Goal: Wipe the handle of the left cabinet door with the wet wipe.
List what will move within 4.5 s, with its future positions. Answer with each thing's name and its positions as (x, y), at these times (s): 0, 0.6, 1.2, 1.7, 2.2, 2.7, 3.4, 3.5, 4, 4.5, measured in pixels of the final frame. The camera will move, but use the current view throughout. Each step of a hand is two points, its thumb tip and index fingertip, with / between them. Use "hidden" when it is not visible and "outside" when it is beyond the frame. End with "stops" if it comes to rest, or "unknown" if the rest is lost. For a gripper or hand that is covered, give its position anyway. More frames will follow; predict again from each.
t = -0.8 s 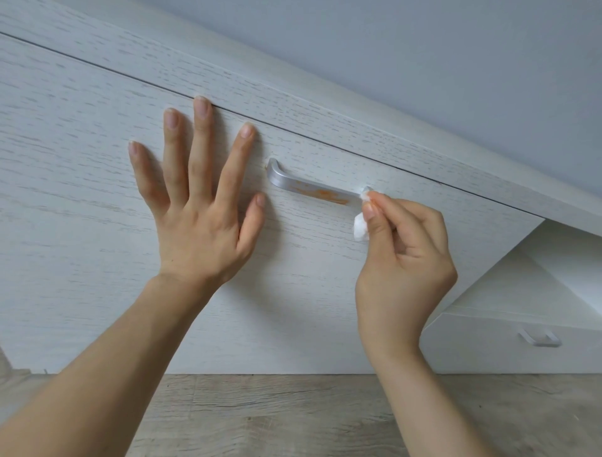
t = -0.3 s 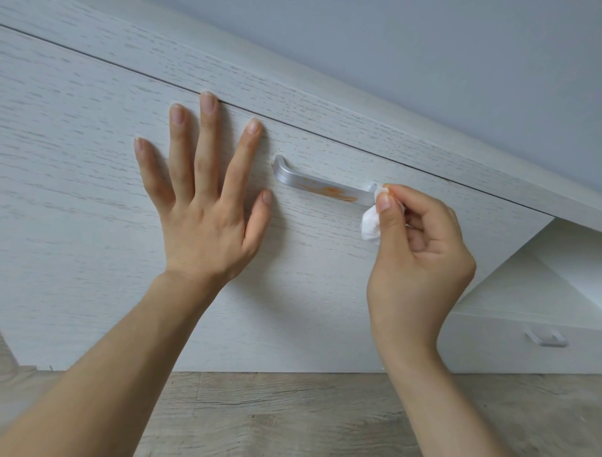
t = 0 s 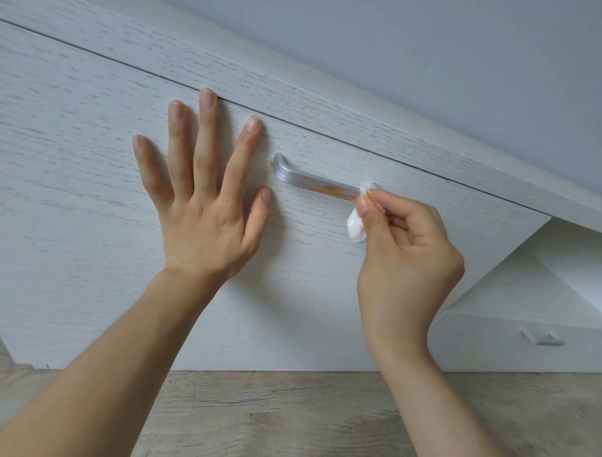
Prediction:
crumpled white wet wipe: (357, 223) (357, 223) (349, 221) (334, 214) (324, 214) (326, 210) (291, 216) (306, 207) stops
left hand: (260, 174)/(242, 107) (261, 174)/(243, 109) (261, 175)/(241, 109) (262, 175)/(243, 107) (262, 175)/(243, 107) (260, 174)/(243, 108) (259, 175)/(244, 110) (254, 174)/(245, 111) (242, 177)/(241, 112) (233, 181)/(215, 116)
right hand: (369, 196)/(376, 189) (363, 195)/(376, 182) (353, 192)/(356, 190) (340, 182)/(340, 180) (330, 183)/(330, 179) (337, 180)/(341, 182) (307, 179)/(304, 183) (312, 174)/(310, 180) (316, 177)/(317, 179) (316, 178)/(316, 179)

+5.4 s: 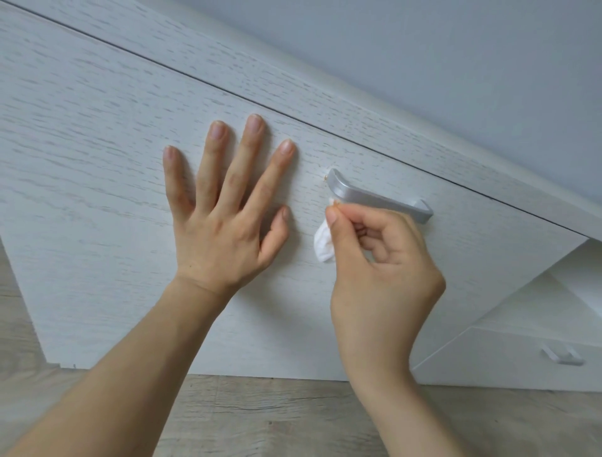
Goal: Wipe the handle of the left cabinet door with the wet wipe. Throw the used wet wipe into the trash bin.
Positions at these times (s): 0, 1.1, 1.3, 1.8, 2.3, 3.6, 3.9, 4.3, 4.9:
crumpled white wet wipe: (324, 240) (404, 237) (409, 238) (454, 233) outside hidden outside outside outside
left hand: (281, 195)/(277, 133) (270, 196)/(276, 134) (269, 201)/(274, 134) (288, 200)/(296, 128) (469, 45)/(438, 19) outside outside outside outside
right hand: (337, 205)/(338, 204) (421, 209)/(421, 215) (427, 210)/(427, 215) (473, 203)/(479, 207) outside unknown

